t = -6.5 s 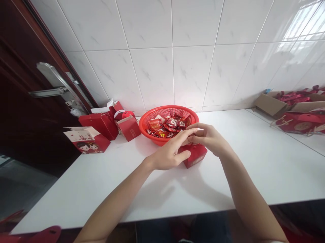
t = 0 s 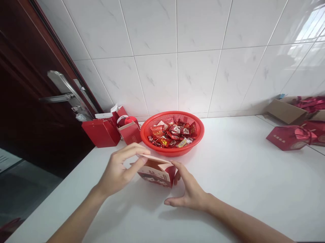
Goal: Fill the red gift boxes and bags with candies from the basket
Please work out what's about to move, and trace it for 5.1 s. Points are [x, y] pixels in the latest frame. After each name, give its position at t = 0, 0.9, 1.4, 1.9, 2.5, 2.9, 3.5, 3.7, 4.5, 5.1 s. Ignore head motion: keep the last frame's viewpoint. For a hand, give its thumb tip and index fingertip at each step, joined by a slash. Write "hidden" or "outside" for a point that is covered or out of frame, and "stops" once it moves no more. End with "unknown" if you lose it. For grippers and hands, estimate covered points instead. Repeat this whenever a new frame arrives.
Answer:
gift bag with cartoon couple: [157, 172] [167, 172] [163, 170] [161, 167] [164, 176] [165, 173] stops
left hand: [145, 156]/[148, 158] [164, 142]/[167, 145] [170, 125]/[172, 126] [177, 126]/[179, 124] [179, 127]/[179, 127] [176, 133]/[176, 128] [174, 125]/[171, 124] [183, 134]/[179, 131] [180, 132]/[177, 131] [171, 147]/[171, 149]
right hand: [165, 202]/[169, 162] [173, 186]/[171, 164] [172, 184]/[169, 164] [171, 181]/[170, 167] [176, 198]/[172, 167] [176, 194]/[171, 167] [189, 155]/[186, 159] [196, 143]/[196, 146] [190, 125]/[189, 129] [185, 126]/[185, 132]

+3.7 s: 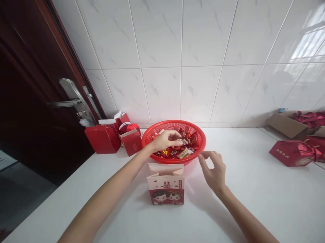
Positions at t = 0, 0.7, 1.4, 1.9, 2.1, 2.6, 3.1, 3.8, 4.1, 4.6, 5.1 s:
handful of assorted wrapped candies: hidden [190, 138] [186, 140] [185, 133] [184, 134] [186, 132] [187, 132] [188, 133] [188, 134] [186, 134] [184, 136]
left hand: [185, 144]/[181, 141] [182, 142]/[179, 141] [173, 157]/[172, 159] [169, 152]/[176, 148] [168, 159]/[177, 149] [165, 157]/[174, 154] [163, 147]/[170, 146] [167, 159]/[163, 156] [177, 147]/[171, 149] [174, 134]/[172, 139] [175, 134]/[173, 127]
right hand: [198, 154]/[198, 158] [192, 136]/[192, 139] [187, 136]/[187, 142] [189, 129]/[190, 136] [186, 129]/[188, 136] [186, 127]/[190, 133] [189, 127]/[192, 131] [187, 130]/[191, 131] [186, 133]/[190, 130] [185, 134]/[189, 131] [180, 135]/[185, 134]

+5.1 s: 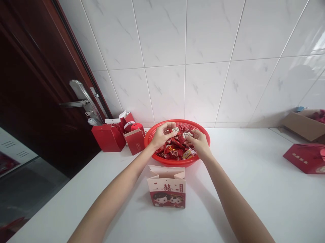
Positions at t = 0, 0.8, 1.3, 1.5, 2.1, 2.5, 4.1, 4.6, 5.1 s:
handful of assorted wrapped candies: [187, 136] [185, 134] [185, 135] [185, 135] [184, 135] [184, 135] [181, 134] stops
left hand: [178, 134]/[176, 127] [174, 155]/[177, 152] [161, 158]/[160, 156] [165, 161]/[162, 156] [174, 140]/[173, 142] [173, 138]/[175, 136] [162, 140]/[163, 142] [162, 145]/[164, 143] [168, 142]/[169, 137]

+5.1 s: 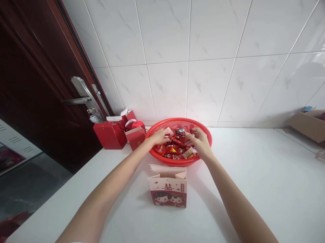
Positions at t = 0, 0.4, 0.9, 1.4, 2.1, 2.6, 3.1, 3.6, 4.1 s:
handful of assorted wrapped candies: [182, 133] [182, 133] [182, 132] [182, 133] [183, 132] [186, 132] [185, 132] [176, 149] [173, 154]
red wrapped candies: hidden hidden hidden hidden [169, 137] [167, 135] [161, 168] [167, 162] hidden
left hand: [169, 141]/[170, 136] [165, 127]/[166, 132] [168, 133]/[167, 138] [172, 145]/[172, 141] [176, 134]/[168, 140] [174, 133]/[172, 130] [161, 174]/[165, 168] [167, 161]/[159, 169] [169, 177]/[160, 173]
right hand: [183, 132]/[190, 132] [184, 132]/[190, 133] [184, 132]/[191, 133] [184, 132]/[191, 133] [185, 131]/[190, 133] [186, 129]/[190, 133] [186, 129]/[190, 131] [179, 142]/[182, 142] [180, 147]/[180, 145]

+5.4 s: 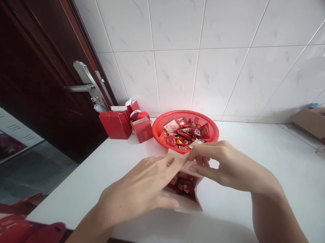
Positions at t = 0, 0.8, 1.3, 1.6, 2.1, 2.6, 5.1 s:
gift bag with cartoon couple: [183, 184] [186, 173] [187, 169] [187, 171] [186, 171] [187, 172] outside
left hand: [181, 201]/[186, 171] [177, 156]/[186, 144] [180, 147]/[180, 147] [175, 147]/[177, 150] [180, 151]/[177, 153] [182, 153]/[179, 152] [138, 130]/[139, 130]
right hand: [188, 166]/[191, 169] [202, 161]/[201, 163] [202, 149]/[200, 153] [195, 154]/[197, 151] [198, 152]/[199, 153] [199, 157]/[203, 156] [239, 143]/[237, 138]

